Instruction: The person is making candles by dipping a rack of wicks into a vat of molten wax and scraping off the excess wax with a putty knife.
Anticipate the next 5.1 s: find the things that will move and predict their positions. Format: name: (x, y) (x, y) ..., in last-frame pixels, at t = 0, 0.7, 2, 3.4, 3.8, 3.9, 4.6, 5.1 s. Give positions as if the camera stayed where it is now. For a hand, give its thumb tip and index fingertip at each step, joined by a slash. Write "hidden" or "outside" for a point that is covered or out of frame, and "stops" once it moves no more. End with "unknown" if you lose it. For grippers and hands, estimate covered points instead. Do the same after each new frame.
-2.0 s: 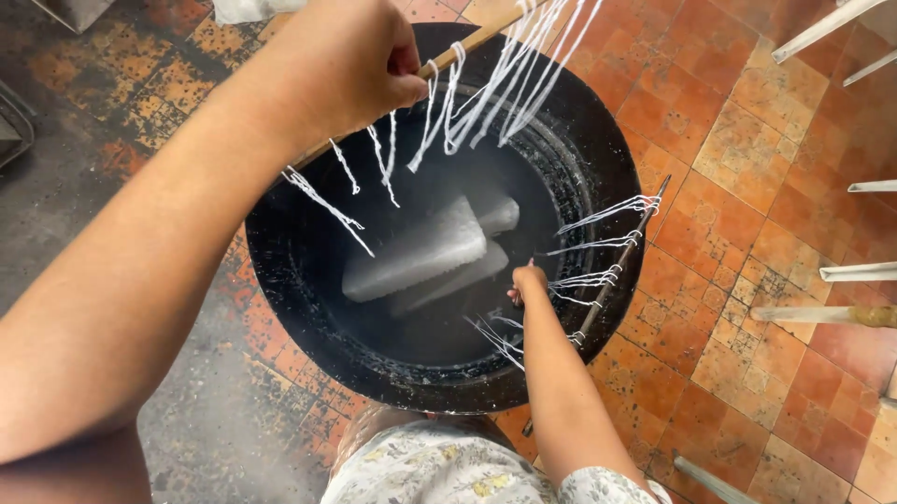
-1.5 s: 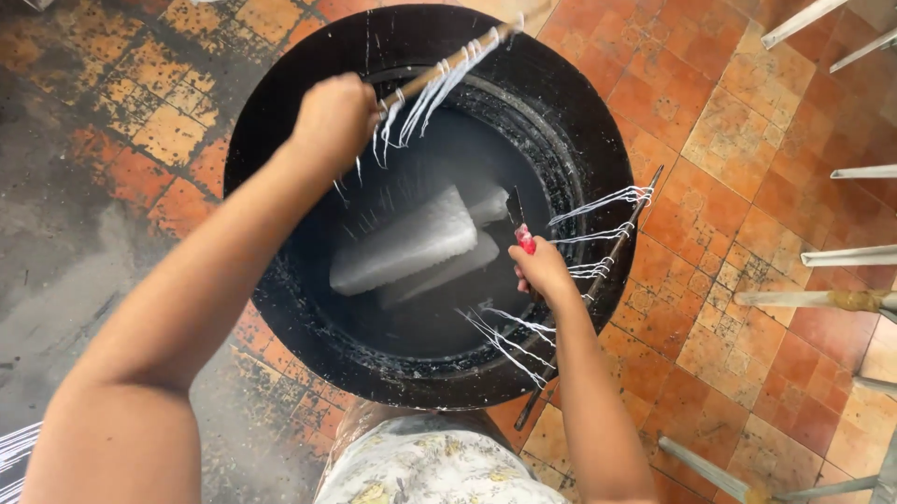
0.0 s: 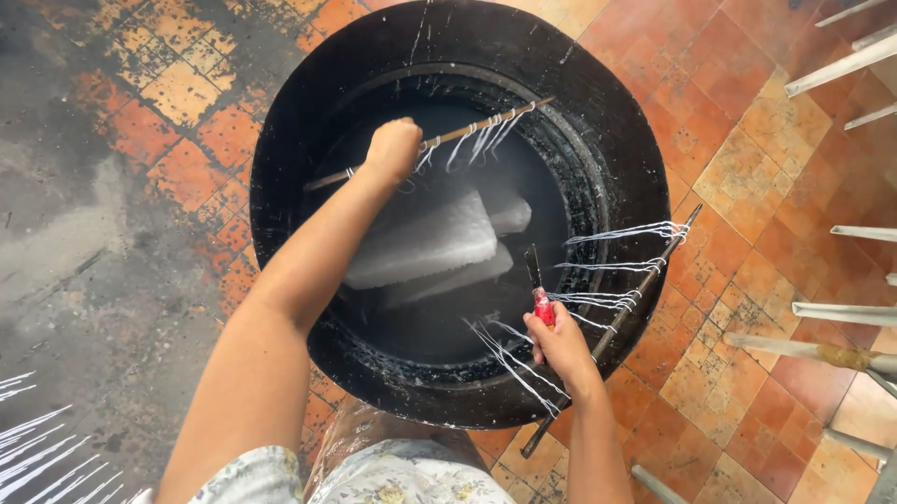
wooden stick with white wicks: (429, 143) (440, 154) (434, 132) (430, 145) (446, 159) (446, 158) (435, 149) (440, 161)
left hand: (414, 148)/(411, 142) (429, 159)/(427, 153) (416, 136)/(415, 135) (414, 146)/(412, 145) (428, 163)/(427, 162) (428, 161)/(427, 160) (408, 152)/(409, 154) (425, 166)/(423, 162)
right hand: (526, 316)/(531, 317) (531, 315)/(535, 319) (532, 304)/(535, 312) (534, 304)/(536, 313) (527, 304)/(529, 311) (525, 304)/(528, 311) (522, 298)/(523, 304) (521, 294)/(523, 302)

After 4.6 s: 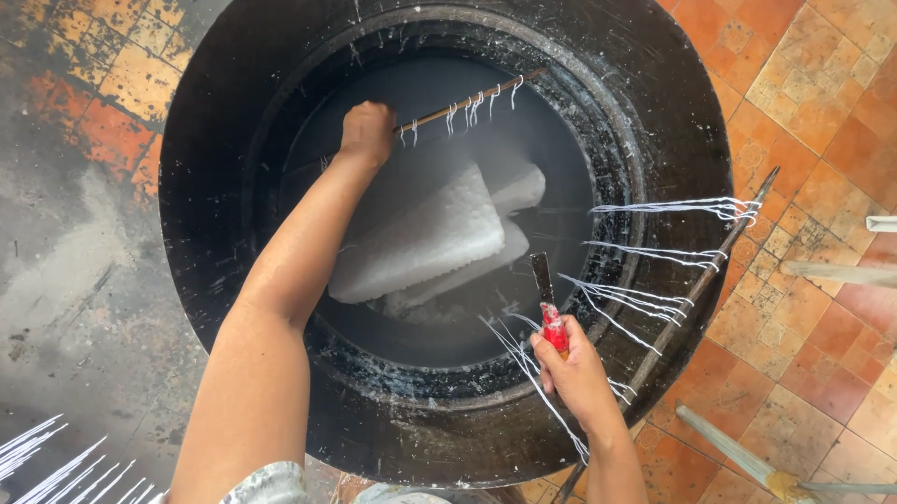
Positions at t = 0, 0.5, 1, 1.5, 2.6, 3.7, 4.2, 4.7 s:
wooden stick with white wicks: (413, 125) (421, 140) (416, 141) (414, 137) (412, 138) (417, 186) (453, 393) (527, 492)
red-handled putty knife: (551, 318) (550, 312) (550, 311) (543, 311) (548, 316) (698, 177) (664, 345) outside
left hand: (381, 134)/(383, 136) (404, 150)/(401, 145) (395, 150)/(388, 143) (391, 149)/(381, 141) (383, 144)/(383, 138) (351, 158)/(351, 179) (402, 406)/(417, 416) (475, 446)/(484, 437)
right hand: (534, 335)/(536, 341) (532, 329)/(536, 337) (532, 329)/(536, 334) (528, 328)/(532, 334) (532, 333)/(533, 334) (645, 204)/(649, 152) (648, 373)/(654, 344) outside

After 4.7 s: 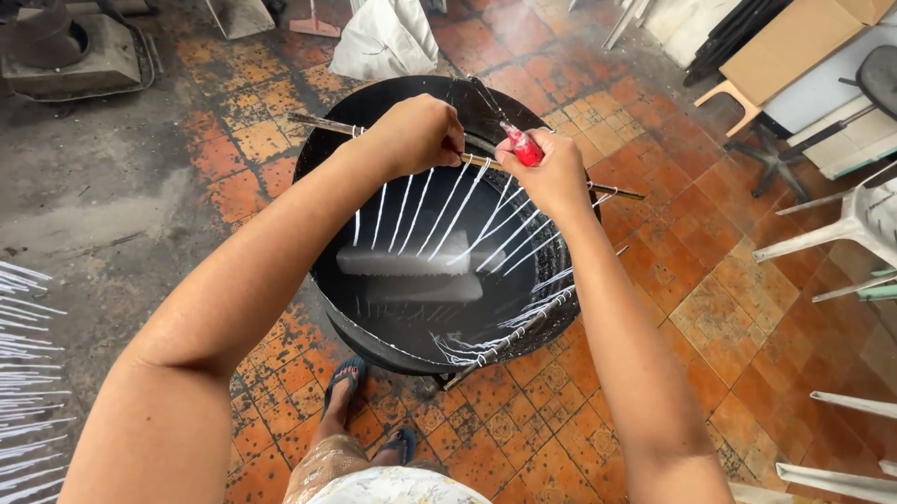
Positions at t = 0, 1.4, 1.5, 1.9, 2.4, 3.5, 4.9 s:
wooden stick with white wicks: (469, 160) (423, 161) (423, 162) (429, 163) (450, 157) (461, 154) (477, 126)
red-handled putty knife: (516, 137) (488, 154) (492, 155) (502, 158) (536, 144) (594, 160) (563, 209)
left hand: (453, 160)/(458, 158) (395, 132)/(391, 126) (357, 138)/(357, 130) (364, 153)/(371, 143) (337, 134)/(344, 135) (324, 118)/(328, 121) (319, 101)/(321, 112)
right hand: (500, 156)/(503, 156) (474, 181)/(481, 175) (478, 181)/(484, 175) (492, 188)/(499, 173) (519, 174)/(528, 158) (579, 185)/(582, 178) (559, 219)/(561, 227)

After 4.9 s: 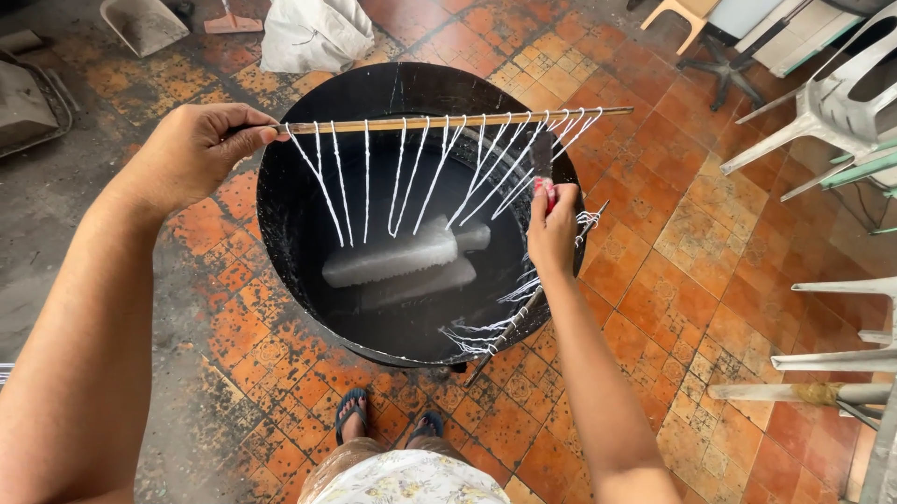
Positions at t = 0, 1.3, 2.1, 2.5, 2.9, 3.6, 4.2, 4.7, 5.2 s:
wooden stick with white wicks: (442, 122) (424, 75) (414, 81) (419, 65) (416, 60) (426, 58) (409, 55) (420, 44) (445, 74)
red-handled putty knife: (544, 183) (469, 208) (485, 146) (448, 234) (445, 221) (430, 200) (428, 246) (409, 262) (374, 198)
left hand: (270, 133)/(274, 142) (235, 111)/(237, 115) (235, 125)/(236, 132) (229, 115)/(236, 125) (238, 113)/(236, 120) (235, 113)/(235, 120) (238, 108)/(239, 115) (243, 104)/(246, 109) (283, 125)/(288, 133)
right hand: (541, 194)/(545, 201) (470, 207)/(477, 220) (483, 159)/(490, 165) (447, 239)/(459, 243) (445, 220)/(454, 237) (428, 201)/(440, 212) (428, 252)/(439, 258) (411, 264)/(423, 270) (378, 211)/(390, 217)

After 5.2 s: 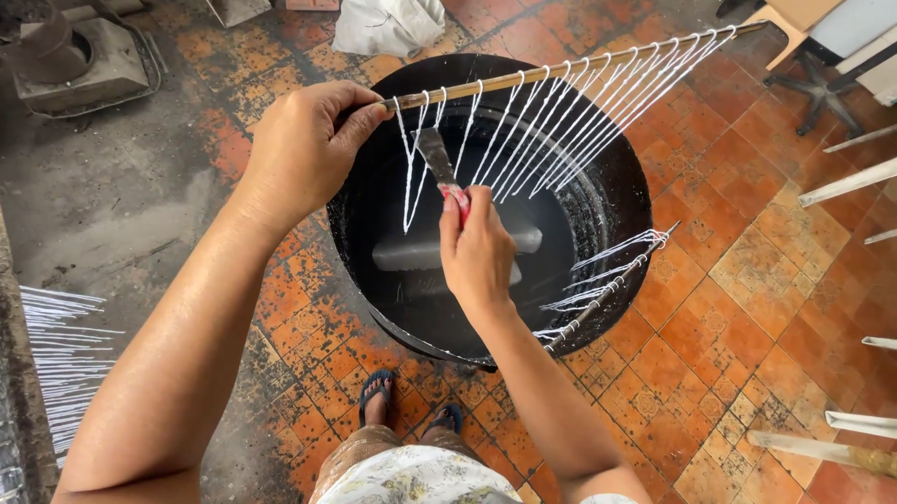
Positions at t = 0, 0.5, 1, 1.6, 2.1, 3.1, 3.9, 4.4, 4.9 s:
wooden stick with white wicks: (554, 71) (582, 63) (588, 99) (611, 94) (595, 107) (597, 107) (601, 76) outside outside
red-handled putty knife: (450, 190) (439, 282) (466, 197) (451, 288) (542, 139) (646, 172) (620, 220) (569, 227) (514, 217)
left hand: (381, 109)/(383, 117) (398, 100)/(399, 107) (416, 129)/(422, 135) (430, 120)/(437, 125) (435, 128)/(436, 132) (424, 132)/(428, 132) (355, 109)/(356, 100) (281, 18)/(284, 25) outside
right hand: (452, 204)/(462, 212) (443, 275)/(452, 284) (464, 212)/(476, 210) (446, 299)/(464, 297) (518, 175)/(533, 178) (604, 181)/(609, 172) (616, 225)/(598, 226) (566, 228)/(562, 242) (515, 218)/(519, 237)

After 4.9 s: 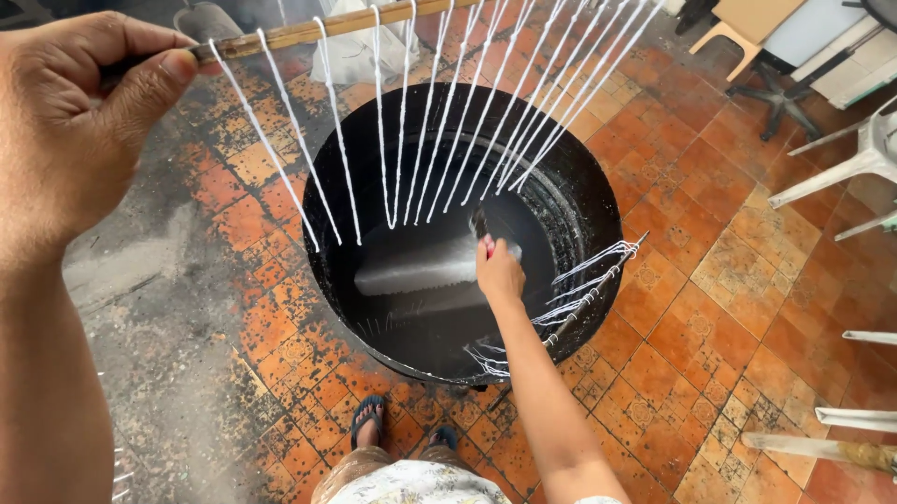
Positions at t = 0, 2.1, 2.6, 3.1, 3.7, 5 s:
wooden stick with white wicks: (428, 6) hidden hidden outside outside outside
red-handled putty knife: (485, 239) hidden outside outside outside outside

